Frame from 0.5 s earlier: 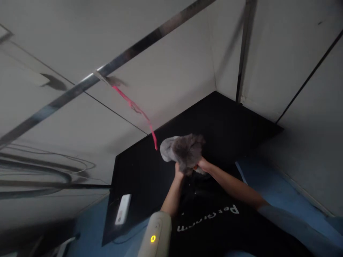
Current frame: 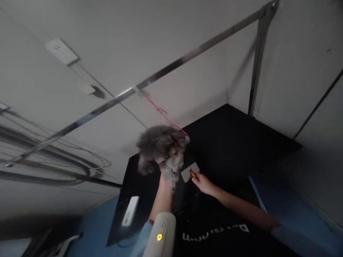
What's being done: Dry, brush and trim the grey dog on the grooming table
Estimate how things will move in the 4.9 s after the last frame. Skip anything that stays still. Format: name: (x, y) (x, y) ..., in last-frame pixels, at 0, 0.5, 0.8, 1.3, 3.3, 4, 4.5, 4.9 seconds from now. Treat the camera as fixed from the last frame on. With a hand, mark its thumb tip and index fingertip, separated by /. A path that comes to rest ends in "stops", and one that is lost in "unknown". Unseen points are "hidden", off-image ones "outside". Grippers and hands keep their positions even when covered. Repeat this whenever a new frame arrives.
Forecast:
grey dog: (182, 151) (167, 143) (156, 137) (177, 148) hidden (183, 148) stops
slicker brush with orange handle: (191, 173) (179, 145) (182, 159) (210, 160) hidden (213, 152) stops
right hand: (191, 174)/(192, 176) (179, 159)/(181, 157) (186, 161)/(188, 162) (208, 165)/(209, 163) unknown

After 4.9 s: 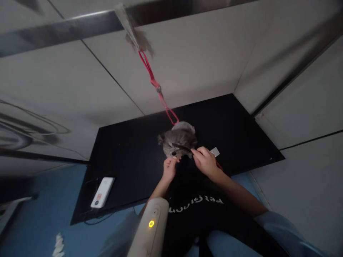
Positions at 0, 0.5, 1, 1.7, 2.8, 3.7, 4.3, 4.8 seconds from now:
grey dog: (178, 140) (180, 142) (181, 142) (183, 144) (182, 145) (184, 145) stops
dark metal comb: (182, 148) (189, 149) (190, 150) (190, 153) (194, 145) (191, 147) (189, 158) (191, 155)
left hand: (176, 156)/(177, 163) (177, 159)/(179, 166) (178, 160)/(180, 166) (185, 163)/(187, 170) (180, 164)/(181, 171) (188, 166)/(189, 172) (184, 163)/(185, 170) (179, 160)/(179, 166)
right hand: (193, 155)/(189, 152) (194, 160)/(190, 154) (196, 160)/(192, 155) (204, 162)/(199, 157) (205, 154)/(201, 150) (207, 155)/(204, 154) (202, 165)/(198, 162) (196, 164)/(192, 158)

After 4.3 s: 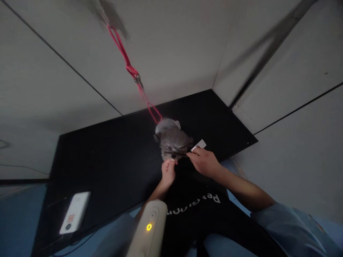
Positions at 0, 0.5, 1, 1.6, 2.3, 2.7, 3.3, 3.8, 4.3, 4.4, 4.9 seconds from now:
grey dog: (173, 141) (172, 139) (172, 137) (182, 138) (182, 137) (182, 137) (180, 139) stops
dark metal comb: (178, 153) (179, 150) (181, 145) (184, 142) (189, 138) (180, 145) (180, 144) (178, 152) (185, 136) (182, 141) (180, 140)
left hand: (173, 159)/(175, 166) (168, 155)/(169, 163) (167, 151)/(168, 159) (186, 128)/(183, 131) (197, 130)/(193, 131) (197, 128)/(192, 129) (196, 130)/(190, 132) (196, 133)/(187, 134) (195, 127)/(188, 129) (195, 128)/(188, 129) (192, 124)/(187, 128)
right hand: (192, 157)/(187, 155) (185, 157)/(181, 153) (184, 150)/(181, 146) (186, 143)/(182, 144) (191, 150)/(189, 151) (186, 150)/(185, 151) (186, 152)/(185, 152) (189, 160)/(187, 159) (188, 150)/(186, 150) (187, 151)/(186, 151) (186, 152)/(183, 150)

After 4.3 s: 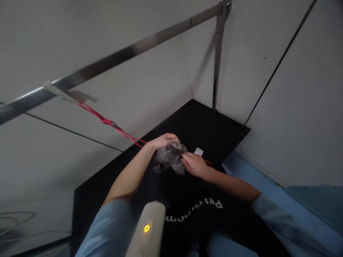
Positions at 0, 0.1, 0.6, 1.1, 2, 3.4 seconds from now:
grey dog: (170, 156) (170, 157) (170, 157) (171, 153) (175, 152) (176, 152)
dark metal comb: (177, 151) (175, 157) (174, 157) (171, 177) (189, 169) hidden
left hand: (180, 142)/(176, 145) (180, 142)/(176, 145) (177, 140)/(175, 144) (178, 137)/(177, 140) (175, 147)/(174, 152) (171, 155)/(171, 157)
right hand: (182, 164)/(182, 164) (183, 165)/(183, 165) (184, 166)/(181, 164) (181, 172)/(181, 173) (196, 173)/(194, 173) (202, 172)/(203, 175)

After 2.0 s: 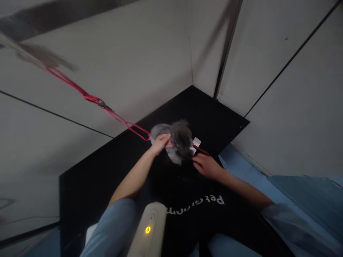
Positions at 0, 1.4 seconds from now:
left hand: (173, 135)/(171, 140) (168, 143)/(167, 145)
right hand: (194, 163)/(191, 162) (199, 162)/(199, 164)

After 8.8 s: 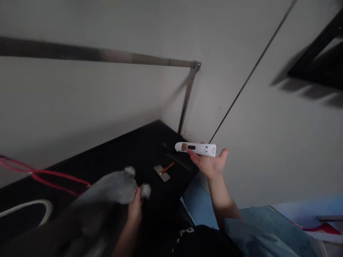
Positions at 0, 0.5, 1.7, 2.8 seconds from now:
grey dog: (94, 211) (49, 256) outside outside
white pet clipper: (196, 148) (178, 176) (166, 178) (178, 169)
left hand: (137, 189)/(141, 187) (133, 192)/(139, 188) (134, 193)/(130, 194) (138, 196)/(133, 196)
right hand: (225, 145)/(200, 144) (174, 168)/(172, 173) (161, 180)/(163, 176) (166, 141)/(164, 143)

